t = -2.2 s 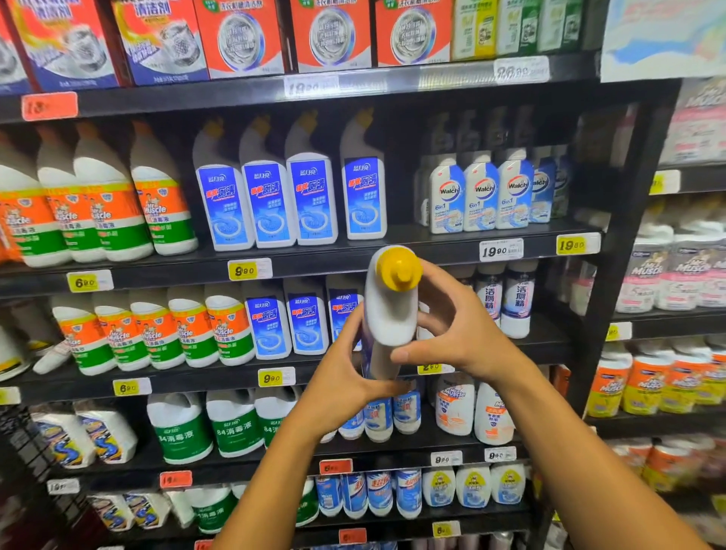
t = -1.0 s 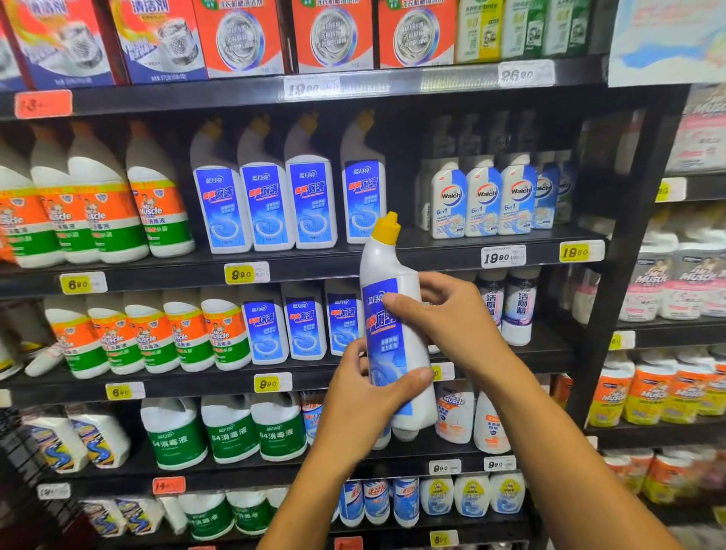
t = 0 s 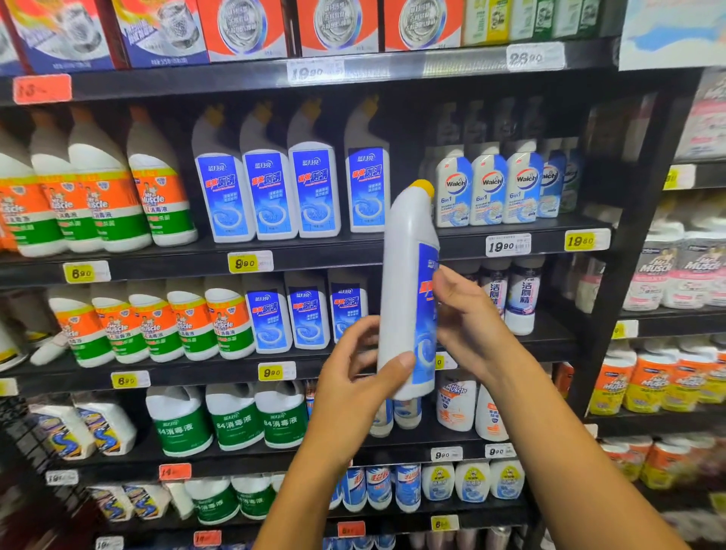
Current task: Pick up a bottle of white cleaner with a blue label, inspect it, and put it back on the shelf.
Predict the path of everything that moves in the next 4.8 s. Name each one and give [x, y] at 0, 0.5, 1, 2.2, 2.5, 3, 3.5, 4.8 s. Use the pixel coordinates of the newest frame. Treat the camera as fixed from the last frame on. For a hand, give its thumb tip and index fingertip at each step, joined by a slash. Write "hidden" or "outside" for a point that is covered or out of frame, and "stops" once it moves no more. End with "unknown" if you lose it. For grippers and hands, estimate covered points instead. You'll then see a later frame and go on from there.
white cleaner bottle with blue label and yellow cap: [408, 297] [406, 298] [399, 311] [369, 307] [376, 323] [374, 366] [395, 347] [389, 303]
left hand: [416, 368]/[398, 328] [431, 368]/[399, 340] [394, 302]/[420, 344] [389, 371]/[373, 334] [375, 376]/[375, 342] [370, 411]/[361, 355] [393, 379]/[375, 338] [393, 336]/[371, 311]
right hand: [427, 277]/[405, 272] [394, 273]/[390, 276] [387, 256]/[385, 287] [378, 290]/[384, 252] [380, 311]/[374, 283] [372, 356]/[379, 338] [394, 332]/[396, 323] [391, 297]/[400, 292]

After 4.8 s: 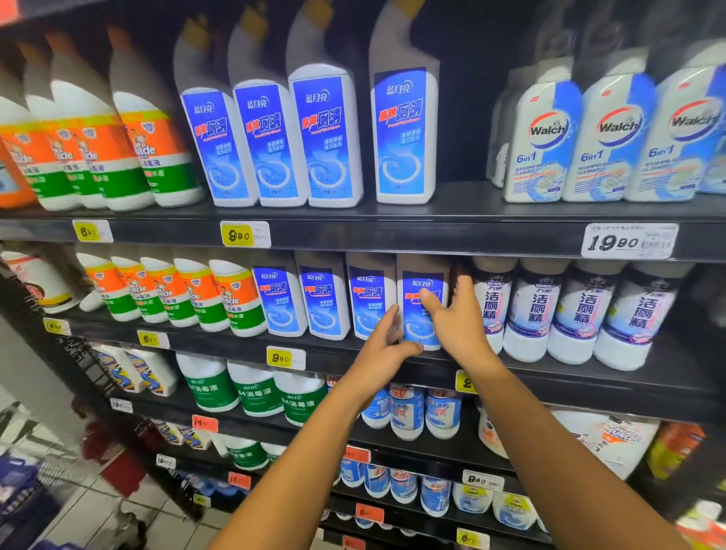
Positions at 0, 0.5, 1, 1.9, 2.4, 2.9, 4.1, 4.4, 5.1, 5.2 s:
white cleaner bottle with blue label and yellow cap: [371, 297] [368, 303] [365, 301] [322, 379] [340, 447] [367, 538] [433, 509] [438, 520] [407, 506] [394, 496]
left hand: [418, 349]/[397, 308] [327, 356]/[323, 329] [285, 359]/[287, 332] [300, 449]/[324, 413] outside/[327, 457] outside outside outside/[403, 534] outside outside
right hand: [426, 293]/[439, 288] [358, 276]/[380, 280] [350, 289]/[379, 285] [301, 341]/[335, 322] [339, 468]/[361, 389] outside/[412, 491] outside/[498, 521] outside outside/[414, 427] [392, 530]/[399, 415]

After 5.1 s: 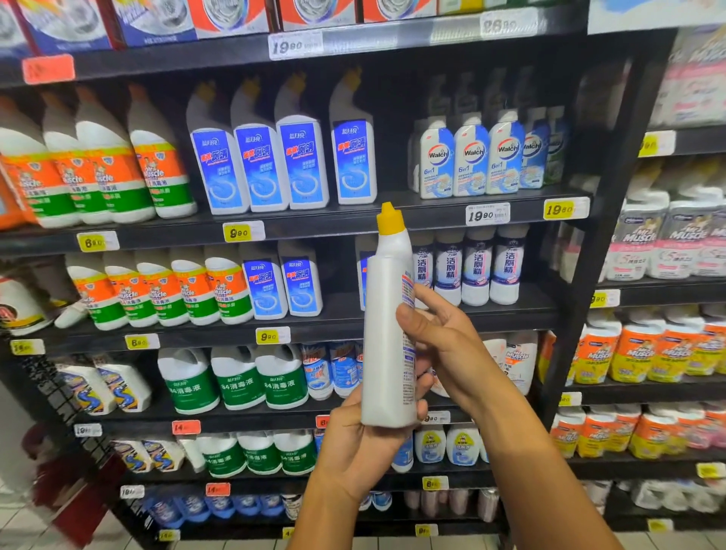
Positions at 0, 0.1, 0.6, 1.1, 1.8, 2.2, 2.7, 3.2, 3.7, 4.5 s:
white cleaner bottle with blue label and yellow cap: [389, 323] [382, 321] [337, 306] [312, 306] [297, 301] [300, 285] [299, 278] [305, 282] [297, 277] [309, 267]
left hand: [408, 400]/[419, 363] [394, 398]/[412, 364] [320, 358]/[320, 335] [303, 373]/[282, 333] [293, 319]/[282, 280] [306, 332]/[285, 282] [319, 352]/[300, 293] [319, 360]/[311, 302] [317, 352]/[304, 288] [305, 298]/[308, 284]
right hand: [392, 314]/[388, 287] [386, 311]/[379, 285] [345, 295]/[340, 281] [303, 299]/[311, 282] [291, 329]/[287, 273] [284, 312]/[293, 263] [284, 255]/[306, 251] [293, 273]/[309, 242] [281, 299]/[302, 232] [296, 246]/[309, 249]

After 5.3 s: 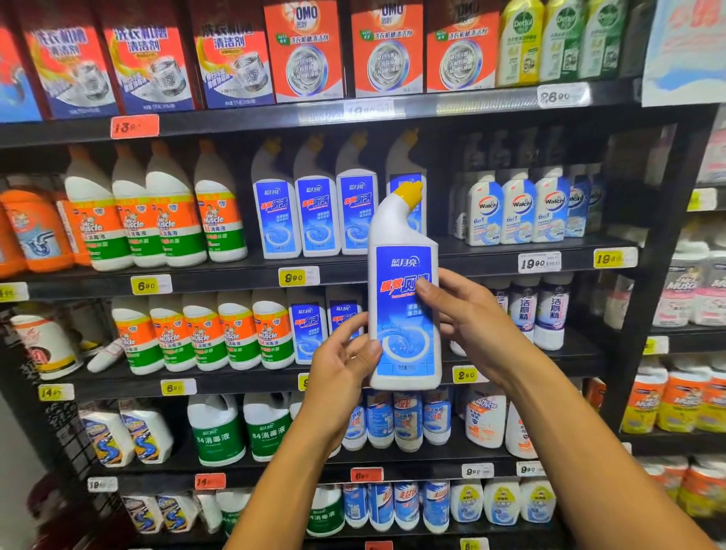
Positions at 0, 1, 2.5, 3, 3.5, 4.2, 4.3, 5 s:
white cleaner bottle with blue label and yellow cap: [404, 298] [409, 291] [398, 287] [408, 282] [392, 276] [408, 292] [404, 290] [396, 289]
left hand: [383, 347]/[378, 318] [436, 363]/[413, 334] [397, 338]/[394, 318] [408, 324]/[388, 296] [406, 348]/[388, 284] [403, 253]/[427, 283] [398, 245]/[424, 277] [421, 340]/[394, 299]
right hand: [420, 285]/[407, 277] [407, 273]/[392, 270] [421, 267]/[411, 254] [430, 257]/[407, 253] [413, 246]/[400, 238] [396, 222]/[384, 261] [396, 215]/[384, 257] [377, 263]/[384, 256]

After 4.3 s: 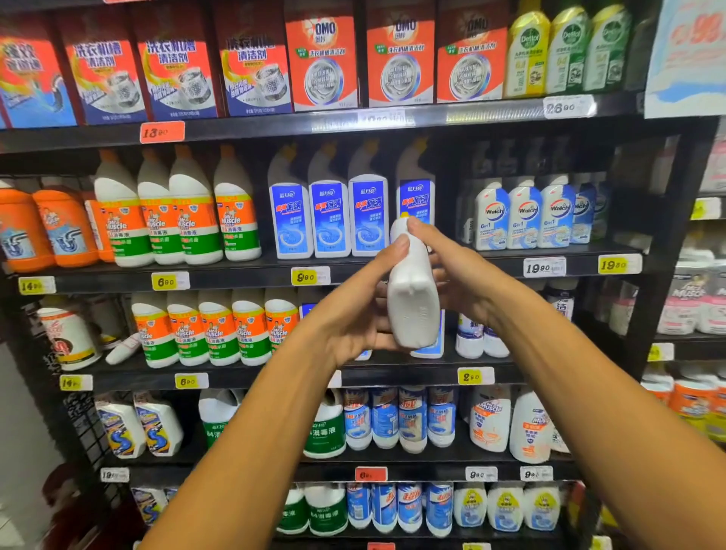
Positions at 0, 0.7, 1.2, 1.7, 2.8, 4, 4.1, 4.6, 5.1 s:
white cleaner bottle with blue label and yellow cap: [413, 287] [405, 285] [408, 282] [402, 284] [423, 303] [409, 321] [408, 321] [405, 327] [406, 316]
left hand: [409, 244]/[432, 275] [428, 333]/[404, 296] [399, 323]/[384, 296] [404, 341]/[390, 314] [440, 369]/[416, 348] [411, 382]/[403, 357] [410, 383]/[409, 363] [398, 385]/[419, 365] [409, 364]/[420, 344]
right hand: [407, 217]/[394, 257] [388, 260]/[394, 255] [422, 270]/[416, 256] [421, 278]/[415, 262] [420, 290]/[410, 281] [427, 307]/[422, 291] [431, 296]/[422, 288] [410, 298]/[393, 302] [405, 303]/[408, 272]

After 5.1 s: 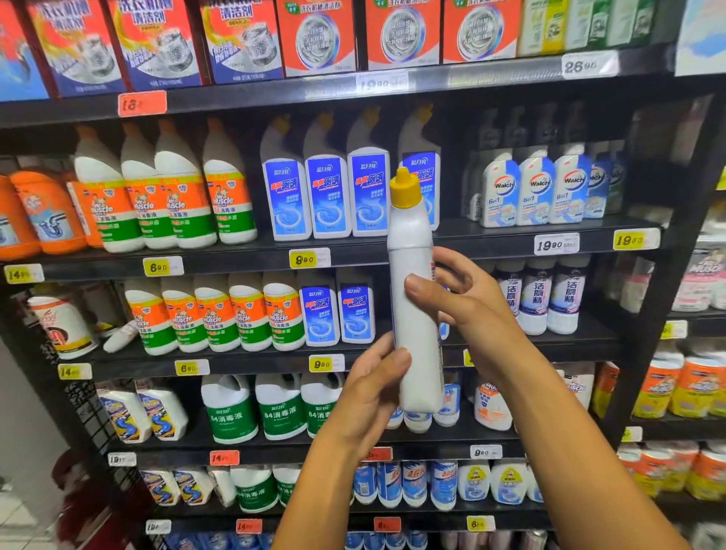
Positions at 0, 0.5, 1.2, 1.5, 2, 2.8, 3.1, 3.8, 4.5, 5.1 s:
white cleaner bottle with blue label and yellow cap: [414, 301] [416, 293] [409, 292] [396, 300] [408, 287] [429, 281] [442, 277] [417, 305] [393, 357] [397, 310]
left hand: [419, 353]/[428, 330] [409, 346]/[413, 327] [400, 335]/[391, 302] [391, 306]/[382, 280] [411, 344]/[398, 307] [413, 320]/[415, 301] [435, 285]/[438, 294] [411, 349]/[402, 321] [389, 383]/[388, 362] [398, 326]/[393, 307]
right hand: [413, 287]/[416, 253] [432, 275]/[408, 258] [423, 306]/[423, 260] [416, 324]/[407, 268] [426, 281]/[422, 247] [446, 210]/[433, 225] [446, 205]/[431, 238] [432, 270]/[424, 278] [395, 351]/[395, 341] [396, 309]/[408, 295]

